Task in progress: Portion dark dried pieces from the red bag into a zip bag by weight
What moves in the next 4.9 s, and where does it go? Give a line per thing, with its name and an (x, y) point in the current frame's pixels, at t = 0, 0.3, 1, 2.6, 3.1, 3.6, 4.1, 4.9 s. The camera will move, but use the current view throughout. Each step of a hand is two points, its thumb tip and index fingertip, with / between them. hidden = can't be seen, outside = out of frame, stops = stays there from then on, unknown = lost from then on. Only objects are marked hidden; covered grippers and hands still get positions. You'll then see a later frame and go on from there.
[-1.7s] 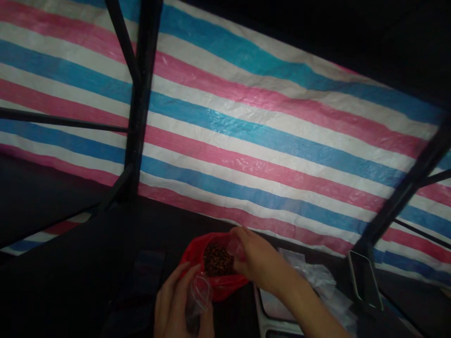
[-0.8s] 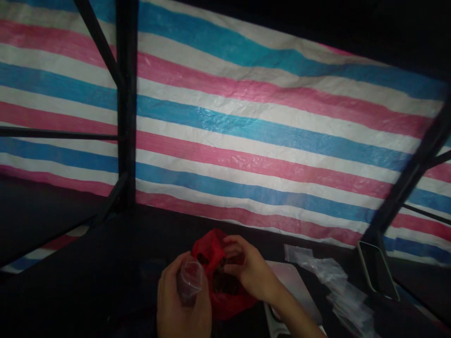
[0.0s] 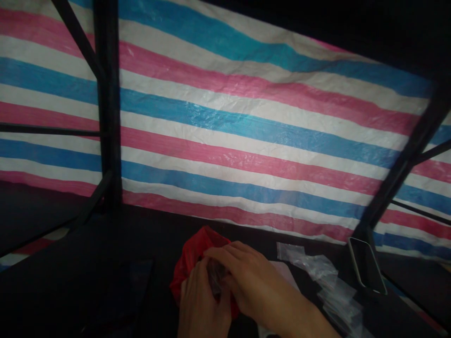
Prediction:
red plastic bag of dried pieces: (199, 268) (199, 268) (199, 268) (199, 268) (199, 268) (199, 268) (197, 275) (199, 278)
small clear zip bag: (216, 279) (215, 280) (191, 280) (202, 286) (191, 282) (171, 284) (149, 290) (155, 287)
small clear plastic scoop cup: (222, 270) (220, 271) hidden hidden (220, 254) (214, 268) stops
left hand: (222, 273)/(216, 260) (220, 275)/(214, 265) (188, 282)/(188, 268) (206, 273)/(204, 264) (202, 266)/(193, 264) (178, 275)/(176, 267) (168, 272)/(165, 270) (175, 268)/(171, 265)
right hand: (231, 281)/(201, 260) (238, 275)/(199, 265) (237, 276)/(215, 260) (212, 278)/(191, 280) (225, 256)/(204, 249) (224, 279)/(205, 266) (217, 281)/(197, 265) (214, 278)/(198, 260)

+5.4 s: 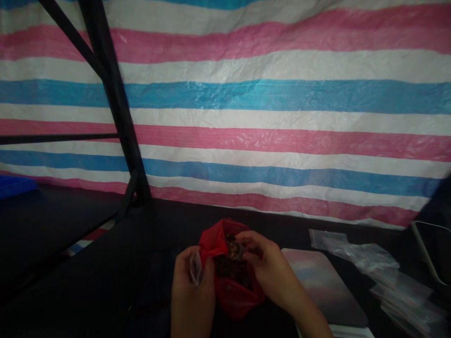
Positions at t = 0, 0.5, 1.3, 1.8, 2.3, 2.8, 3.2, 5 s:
red plastic bag of dried pieces: (229, 269) (233, 267) (233, 267) (233, 267) (233, 267) (233, 267) (243, 256) (242, 264)
small clear zip bag: (195, 269) (214, 274) (207, 271) (209, 269) (243, 276) (317, 281) (318, 281) (309, 283)
small clear plastic scoop cup: (237, 249) (222, 265) (238, 251) (241, 256) hidden hidden hidden (270, 262)
left hand: (212, 252)/(202, 249) (226, 263)/(220, 258) (219, 258)/(210, 254) (223, 254)/(212, 252) (249, 268)/(235, 243) (283, 271)/(277, 252) (244, 261)/(243, 252) (320, 292)/(287, 262)
right hand: (247, 257)/(233, 242) (231, 268)/(204, 271) (245, 258)/(230, 247) (255, 260)/(238, 261) (259, 273)/(249, 273) (325, 252)/(315, 251) (304, 241)/(292, 237) (320, 275)/(327, 285)

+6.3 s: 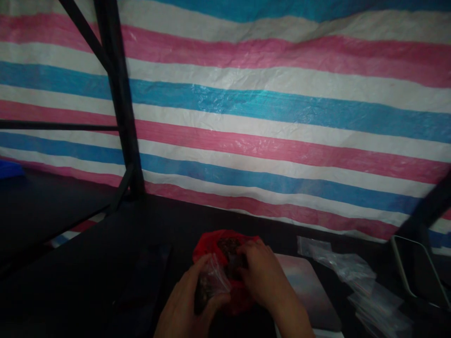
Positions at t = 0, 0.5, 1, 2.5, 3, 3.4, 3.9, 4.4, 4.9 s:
small clear zip bag: (211, 284) (191, 274) (207, 271) (221, 271) (197, 258) (194, 264) (216, 260) (221, 265) (210, 260)
small clear plastic scoop cup: (240, 260) (224, 264) (237, 250) (239, 257) (242, 259) (229, 264) (243, 246) (241, 244) hidden
left hand: (215, 285)/(208, 259) (199, 256)/(196, 253) (216, 266)/(204, 248) (223, 275)/(217, 249) (205, 258)/(190, 241) (200, 250)/(198, 248) (224, 260)/(209, 241) (229, 264)/(217, 243) (222, 258)/(201, 239)
right hand: (246, 269)/(235, 258) (229, 271)/(222, 262) (244, 260)/(234, 248) (254, 254)/(236, 251) (254, 264)/(241, 256) (233, 272)/(229, 261) (250, 251)/(244, 242) (254, 242)/(238, 227) (237, 254)/(231, 236)

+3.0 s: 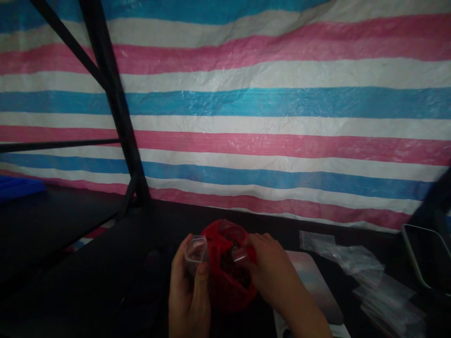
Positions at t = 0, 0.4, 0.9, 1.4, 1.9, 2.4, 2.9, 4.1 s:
red plastic bag of dried pieces: (227, 266) (227, 266) (227, 266) (227, 266) (227, 266) (227, 266) (229, 262) (231, 251)
small clear zip bag: (195, 256) (193, 263) (215, 258) (220, 263) (207, 258) (284, 265) (286, 276) hidden
small clear plastic scoop cup: (240, 255) (228, 262) (239, 243) (234, 241) hidden hidden hidden hidden
left hand: (201, 256)/(188, 240) (195, 248)/(197, 248) (220, 258)/(207, 240) (226, 261)/(216, 242) (217, 255)/(199, 238) (264, 272)/(250, 246) (223, 250)/(211, 240) (195, 264)/(208, 251)
right hand: (252, 260)/(239, 253) (233, 269)/(228, 259) (247, 247)/(240, 239) (248, 238)/(231, 224) (232, 251)/(226, 234) (291, 249)/(285, 236) (271, 248)/(265, 240) (271, 239)/(256, 217)

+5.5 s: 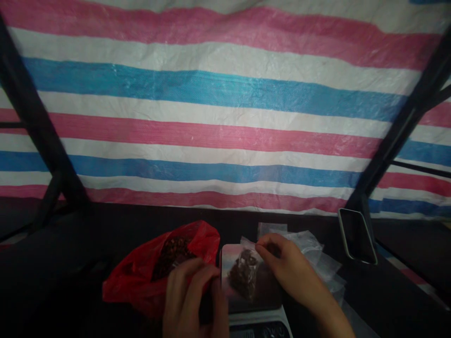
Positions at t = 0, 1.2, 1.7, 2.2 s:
small clear zip bag: (245, 269) (180, 256) (185, 258) (186, 259)
right hand: (258, 244)/(255, 253) (182, 241)/(179, 242) (188, 245)/(185, 242) (186, 250)/(181, 246)

